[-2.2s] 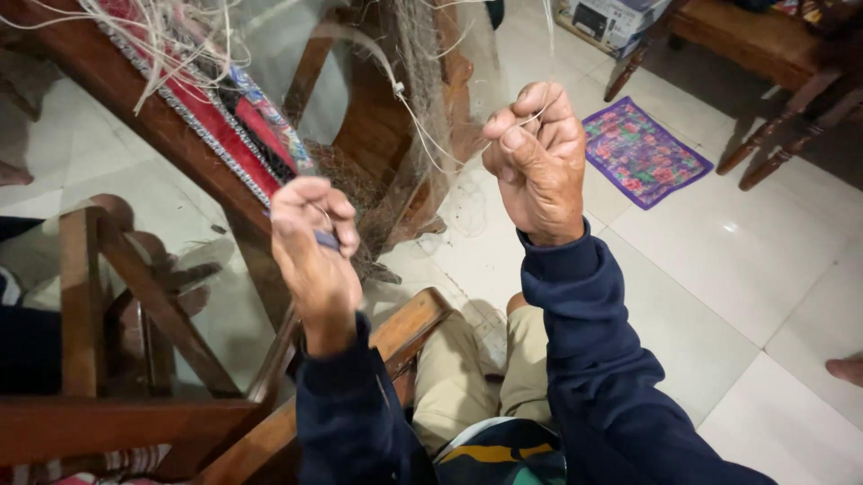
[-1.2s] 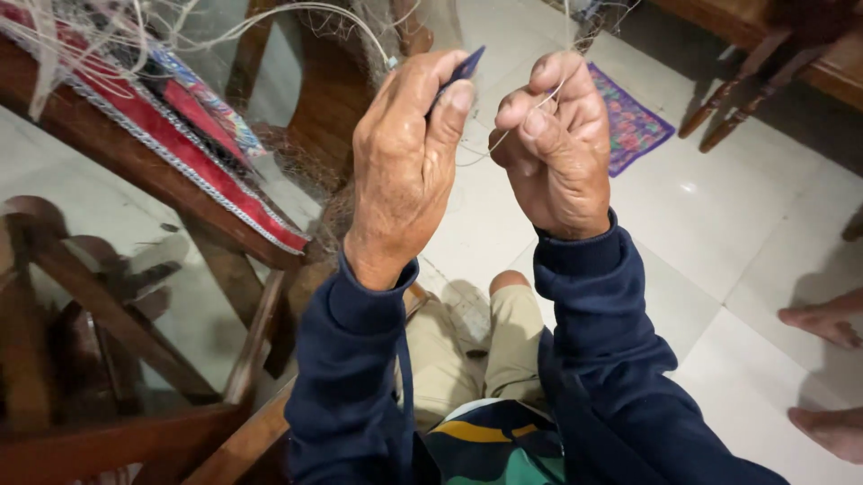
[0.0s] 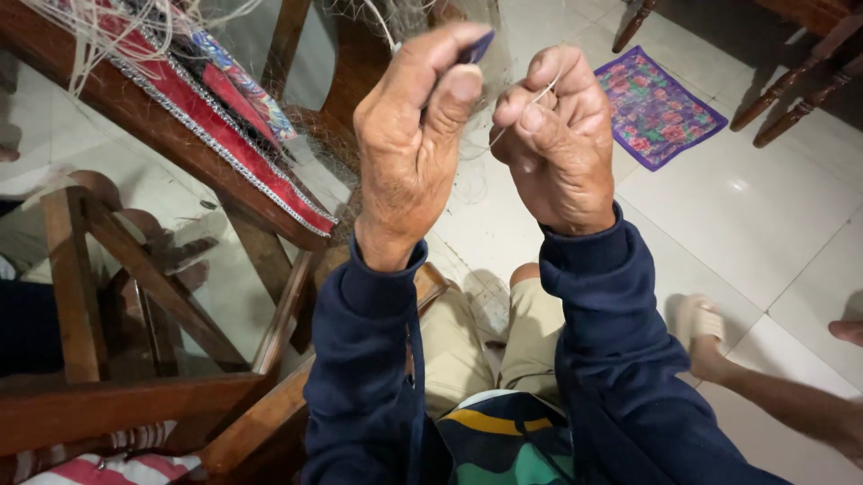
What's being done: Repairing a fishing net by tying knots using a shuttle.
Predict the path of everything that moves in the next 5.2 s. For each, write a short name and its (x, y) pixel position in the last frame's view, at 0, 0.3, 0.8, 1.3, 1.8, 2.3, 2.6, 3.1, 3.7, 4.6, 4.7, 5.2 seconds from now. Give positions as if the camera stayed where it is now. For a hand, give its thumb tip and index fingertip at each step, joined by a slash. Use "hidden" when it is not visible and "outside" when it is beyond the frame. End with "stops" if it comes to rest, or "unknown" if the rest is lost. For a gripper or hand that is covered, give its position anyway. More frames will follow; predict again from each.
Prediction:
blue netting shuttle: (475, 50) (415, 37) (371, 13) (363, 58) (268, 95) (245, 76) (307, 84) (288, 116) (319, 61) outside outside outside
fishing net with white cord: (391, 38) (466, 82) (453, 78) (415, 98) (407, 106) (398, 87) (415, 84) (415, 69) (425, 78) outside outside outside
left hand: (470, 79)/(480, 32) (431, 63)/(394, 8) (396, 33)/(382, 13) (370, 49)/(364, 45) (254, 76)/(268, 62) (230, 61)/(276, 59) (306, 71)/(345, 75) (292, 114)/(332, 94) (341, 71)/(363, 48) outside/(628, 10) outside outside
right hand: (522, 111)/(536, 84) (490, 105)/(498, 86) (477, 112)/(487, 91) (484, 106)/(492, 82) (496, 96)/(488, 77) (516, 89)/(489, 65) (534, 80)/(497, 62) (520, 91)/(512, 79) (516, 80)/(517, 80) (684, 26)/(683, 30) (695, 25)/(694, 31) outside

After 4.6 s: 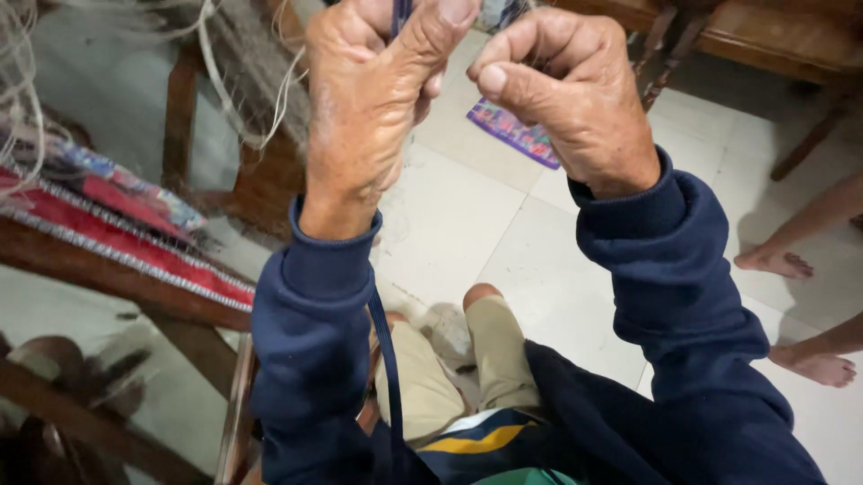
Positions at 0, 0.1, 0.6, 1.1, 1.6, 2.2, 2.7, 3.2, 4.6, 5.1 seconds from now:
blue netting shuttle: (401, 16) (410, 9) (423, 0) (383, 2) (326, 32) (238, 50) (169, 75) (171, 84) hidden hidden
fishing net with white cord: (263, 74) (266, 70) (286, 71) (263, 61) (218, 68) (145, 37) (65, 91) (259, 131) hidden (345, 100)
left hand: outside/(424, 72) outside/(452, 37) outside/(459, 41) outside/(429, 17) outside/(364, 67) (284, 35)/(306, 57) (214, 55)/(239, 77) (216, 45)/(223, 109) unknown
right hand: (482, 71)/(486, 73) (490, 69)/(496, 71) (548, 11)/(539, 37) (497, 5)/(512, 20) (469, 9)/(483, 44) (377, 22)/(385, 45) (329, 17)/(349, 47) (341, 34)/(373, 66) unknown

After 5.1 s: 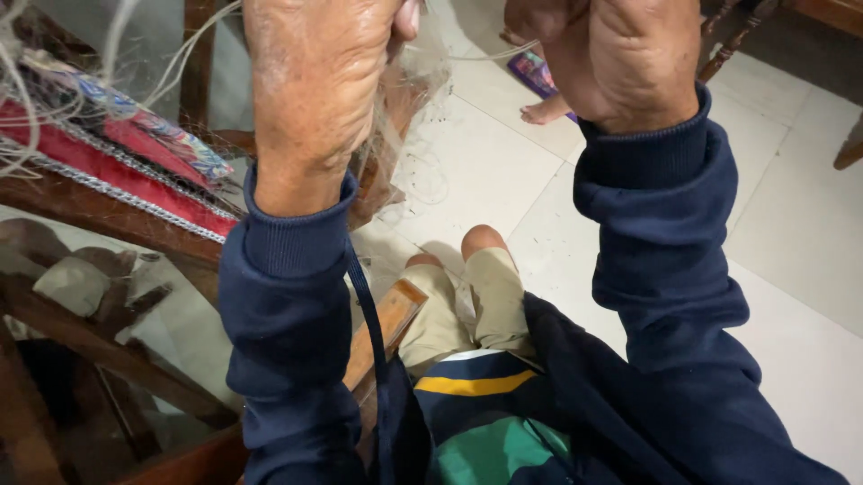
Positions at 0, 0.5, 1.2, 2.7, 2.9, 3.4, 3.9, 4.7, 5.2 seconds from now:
blue netting shuttle: hidden hidden hidden (268, 57) (268, 54) (276, 47) (266, 62) (302, 235) (312, 276)
fishing net with white cord: (429, 57) (405, 66) (416, 71) (406, 36) (408, 30) (430, 28) (431, 26) (372, 68) (362, 70)
right hand: outside/(583, 2) outside/(532, 10) outside/(529, 12) (564, 23)/(607, 38) (560, 25)/(619, 43) (577, 2)/(578, 18) outside/(584, 13) (549, 10)/(579, 42) (534, 27)/(546, 51)

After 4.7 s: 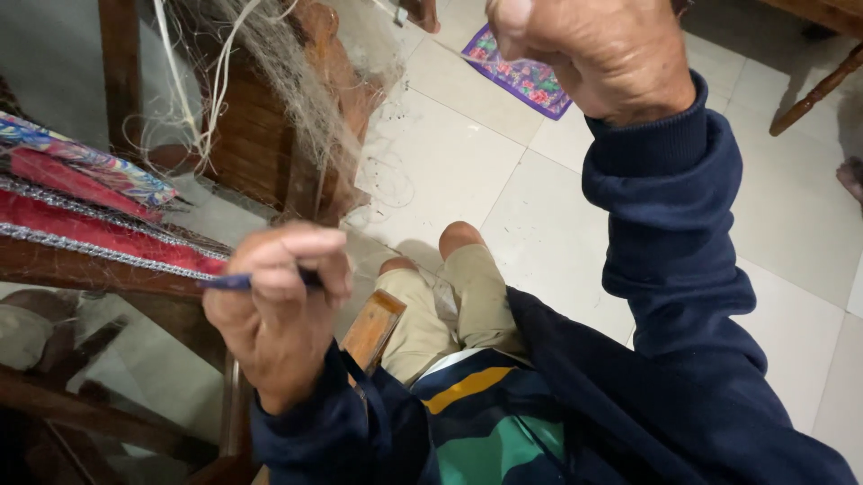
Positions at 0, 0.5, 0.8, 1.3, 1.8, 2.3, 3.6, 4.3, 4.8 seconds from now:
blue netting shuttle: (256, 280) (275, 316) (310, 277) (328, 274) (382, 289) (409, 282) (344, 289) (417, 260) (436, 251)
fishing net with white cord: (317, 81) (305, 85) (305, 80) (314, 91) (320, 99) (313, 94) (293, 70) (300, 71) (276, 75)
left hand: (278, 276)/(331, 238) (299, 314)/(342, 273) (302, 277)/(328, 257) (343, 280)/(353, 254) (393, 296)/(403, 275) (420, 287)/(433, 265) (341, 279)/(363, 277) (423, 269)/(439, 253) (443, 258)/(457, 246)
right hand: (500, 10)/(533, 42) (487, 30)/(501, 53) (497, 30)/(507, 54) (507, 26)/(554, 49) (515, 31)/(560, 46) (522, 16)/(559, 54) (419, 49)/(421, 53) (475, 60)/(471, 66) (454, 65)/(456, 62)

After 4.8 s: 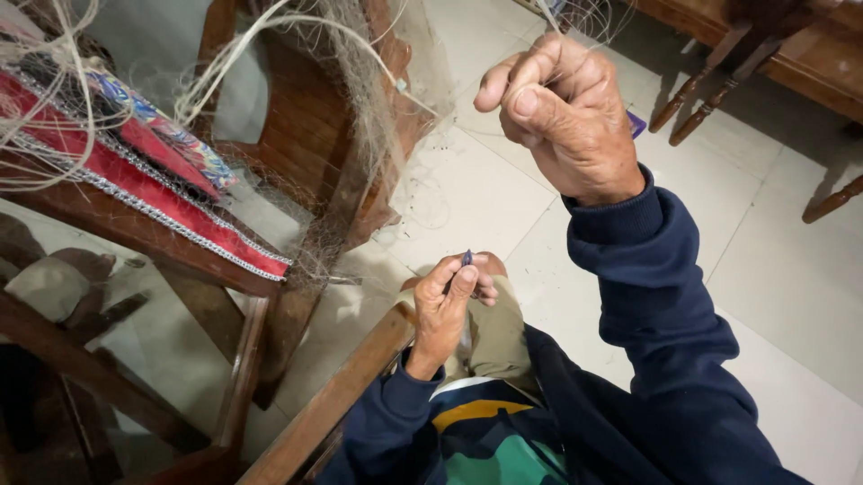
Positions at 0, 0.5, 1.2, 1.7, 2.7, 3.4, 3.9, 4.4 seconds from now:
blue netting shuttle: (465, 263) (477, 255) (459, 273) (460, 280) (416, 180) (331, 147) (233, 145) outside
fishing net with white cord: (378, 88) (388, 95) (402, 97) (401, 106) (391, 83) (393, 107) (322, 132) (311, 123)
left hand: (471, 269)/(485, 262) (480, 264)/(496, 258) (462, 267)/(477, 264) (462, 271)/(479, 268) (424, 195)/(436, 165) (363, 139)/(384, 144) (259, 143)/(297, 171) (58, 245)/(117, 254)
right hand: (520, 100)/(519, 99) (540, 101)/(540, 104) (556, 93)/(557, 104) (562, 107)/(554, 116) (606, 48)/(557, 64) (581, 17)/(566, 4) outside/(423, 23) (424, 4)/outside

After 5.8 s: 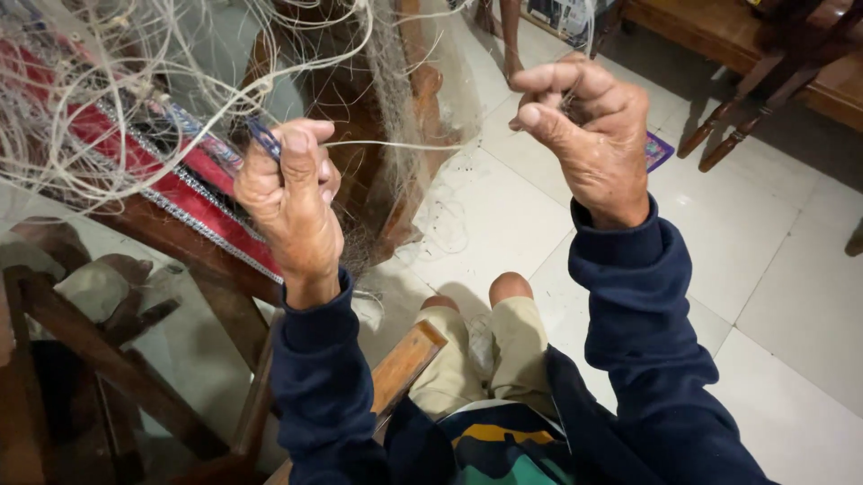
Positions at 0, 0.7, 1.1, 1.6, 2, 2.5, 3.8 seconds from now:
blue netting shuttle: (267, 140) (279, 130) (325, 96) (360, 47) (341, 142) (506, 118) (536, 90)
fishing net with white cord: (391, 135) (406, 138) (417, 126) (435, 100) (425, 118) (405, 85) (403, 84)
left hand: (294, 135)/(325, 134) (307, 127)/(336, 129) (356, 102)/(381, 109) (392, 54)/(414, 54) (333, 169)/(338, 156) (485, 149)/(489, 134) (533, 114)/(480, 65)
right hand: (519, 108)/(524, 76) (580, 82)/(578, 74) (615, 65)/(617, 57) (641, 72)/(645, 64) (629, 77)/(631, 68) (623, 87)/(623, 77) (582, 106)/(579, 92)

